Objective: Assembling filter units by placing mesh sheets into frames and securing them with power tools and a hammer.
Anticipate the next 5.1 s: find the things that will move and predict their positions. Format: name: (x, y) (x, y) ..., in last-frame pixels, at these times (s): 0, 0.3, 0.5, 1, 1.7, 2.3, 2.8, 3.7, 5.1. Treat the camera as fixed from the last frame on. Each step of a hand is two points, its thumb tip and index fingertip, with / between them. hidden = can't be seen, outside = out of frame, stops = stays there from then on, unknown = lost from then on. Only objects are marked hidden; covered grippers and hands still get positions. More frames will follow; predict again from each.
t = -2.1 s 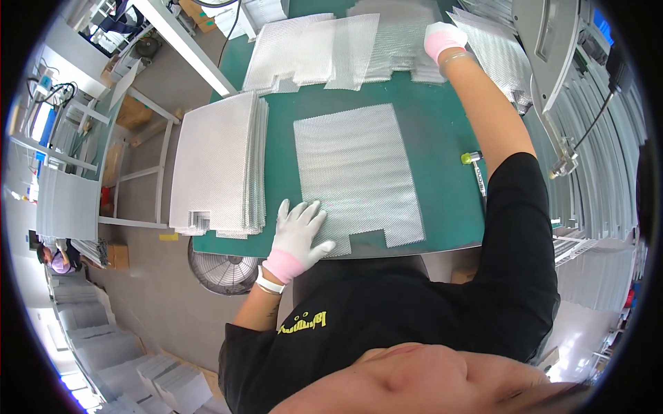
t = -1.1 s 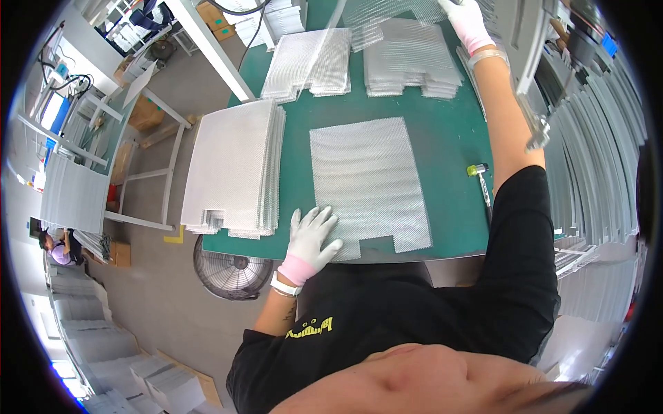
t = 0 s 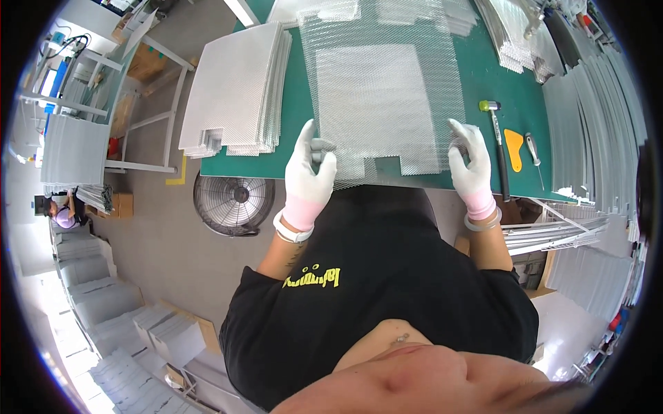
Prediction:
notched corrugated mesh sheet: (381, 88) (377, 103) (376, 107) (375, 111) (375, 110) (374, 110) (374, 110) (374, 110) hidden
notched fine mesh sheet: (313, 8) (313, 8) (313, 8) (313, 8) (313, 8) (313, 8) outside (399, 77) (370, 106)
left hand: (330, 154)/(308, 122) (345, 160)/(328, 131) (344, 158)/(329, 133) (344, 160)/(331, 135) (346, 158)/(340, 137) outside outside (309, 123)/(253, 71) (349, 137)/(325, 105)
right hand: (454, 147)/(452, 122) (434, 151)/(440, 125) (426, 151)/(432, 126) (419, 154)/(426, 131) (437, 156)/(443, 134) (465, 161)/(466, 145) (463, 161)/(464, 150) (475, 95)/(469, 72) (421, 139)/(427, 103)

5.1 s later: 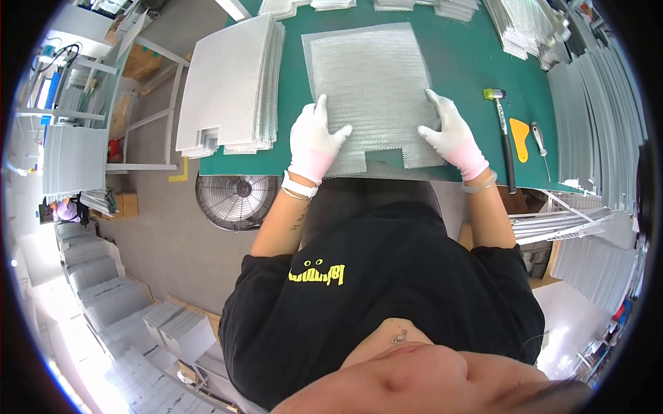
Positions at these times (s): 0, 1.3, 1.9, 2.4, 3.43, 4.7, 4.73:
notched coarse mesh sheet: (520, 25) (520, 25) (520, 20) (515, 25) (373, 93) stops
left hand: (349, 128)/(322, 96) (352, 125)/(334, 99) (393, 150)/(363, 116) (376, 143)/(365, 116) (351, 135)/(324, 105) (352, 134)/(323, 94) (352, 134)/(325, 95)
right hand: (423, 129)/(429, 91) (422, 133)/(430, 106) (517, 35)/(539, 34) (529, 51)/(544, 34) (432, 126)/(442, 91) (427, 131)/(436, 101) (427, 131)/(436, 102)

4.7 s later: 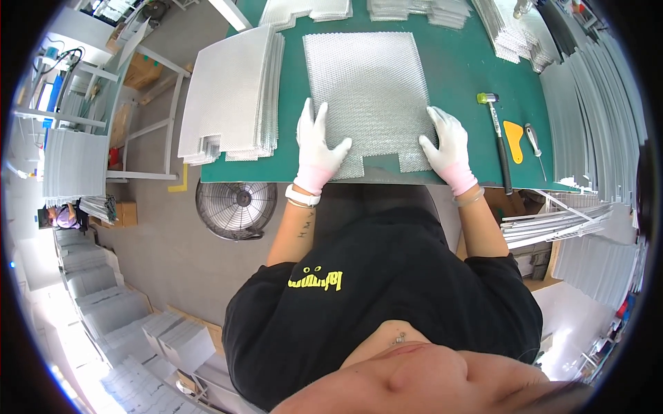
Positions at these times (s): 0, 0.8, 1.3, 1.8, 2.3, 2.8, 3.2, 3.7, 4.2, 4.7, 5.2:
notched coarse mesh sheet: (368, 100) (373, 94) (374, 91) (371, 103) (373, 107) (380, 101) (392, 105) stops
left hand: (350, 142)/(324, 103) (351, 137)/(316, 104) (339, 127)/(313, 109) (333, 125)/(315, 109) (319, 133)/(305, 114) (352, 165)/(342, 139) (345, 152)/(337, 126) (449, 180)/(463, 152) (448, 173)/(461, 136) stops
right hand: (424, 137)/(431, 108) (429, 135)/(437, 107) (434, 136)/(442, 107) (430, 133)/(429, 112) (446, 134)/(447, 116) (432, 156)/(433, 131) (496, 241)/(503, 231) (461, 262)/(464, 260) (488, 248)/(493, 257) (494, 274)/(489, 263) (487, 271)/(484, 258)

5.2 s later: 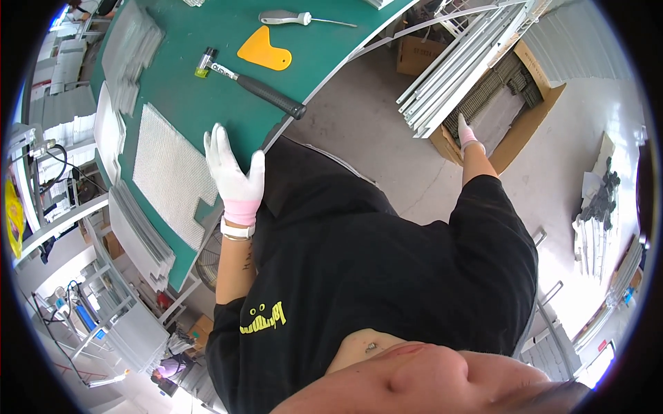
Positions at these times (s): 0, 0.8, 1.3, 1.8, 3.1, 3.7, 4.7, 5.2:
right hand: (478, 136)/(465, 125) (461, 112)/(471, 127) (467, 116)/(470, 128) (467, 112)/(472, 125) (474, 106)/(477, 121) (474, 110)/(474, 127) (483, 112)/(480, 128) (490, 96)/(461, 86)

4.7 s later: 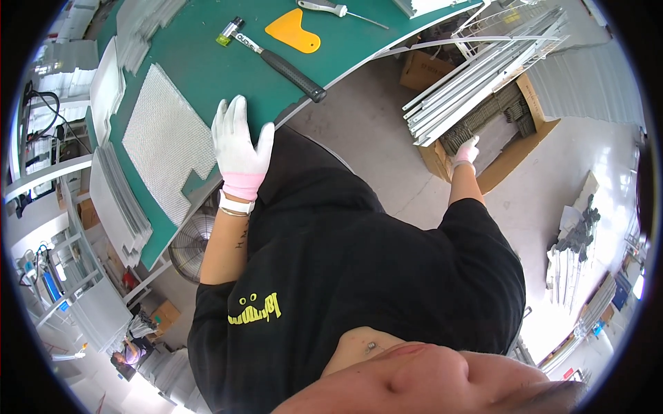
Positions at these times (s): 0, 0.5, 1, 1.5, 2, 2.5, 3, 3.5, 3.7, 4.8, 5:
notched coarse mesh sheet: (166, 138) (166, 138) (166, 138) (166, 141) (177, 150) (186, 150) (186, 150) (186, 150) (186, 150) (200, 150) (202, 153)
bunch of olive plastic latches: (461, 140) (466, 124) outside outside stops
olive plastic latch: hidden hidden hidden outside (221, 201) (251, 199) (246, 189) (241, 191) (245, 193) (271, 176) (274, 170)
left hand: (267, 124)/(241, 97) (277, 131)/(248, 99) (236, 193)/(192, 166) (191, 207)/(168, 195) (204, 223)/(185, 213) (223, 205)/(238, 194) (230, 203)/(238, 196) (234, 201)/(247, 192) (236, 197)/(253, 191) (235, 167)/(212, 135) (243, 167)/(220, 138)
right hand: (477, 134)/(471, 149) (492, 116)/(466, 103) outside outside (221, 195)/(232, 183) (248, 200)/(248, 200) (245, 193)/(247, 193) (242, 193)/(246, 190) (249, 168)/(254, 171) (272, 162)/(264, 163) (276, 154)/(269, 157)

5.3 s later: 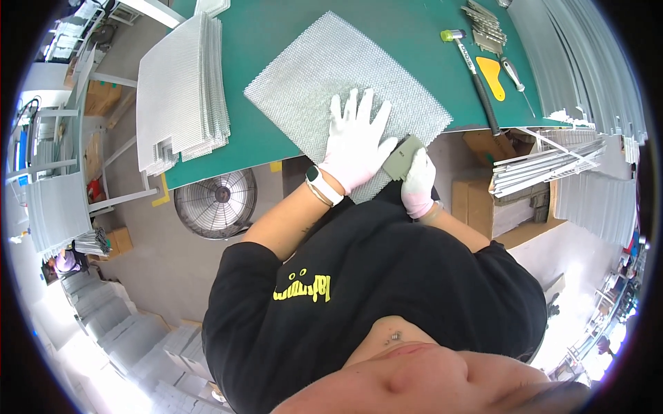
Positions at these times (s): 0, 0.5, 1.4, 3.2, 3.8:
notched coarse mesh sheet: (345, 99) (347, 109) (352, 84) (376, 52) (376, 52)
olive plastic latch: (404, 157) (408, 164) (373, 141) (373, 109) (373, 109)
left hand: (393, 140)/(385, 102) (391, 151)/(389, 116) (319, 179)/(319, 151) (368, 131)/(378, 98) (351, 164)/(355, 149)
right hand: (419, 147)/(403, 144) (406, 151)/(400, 151) (389, 175)/(380, 168) (442, 124)/(438, 122) (473, 148)/(465, 146)

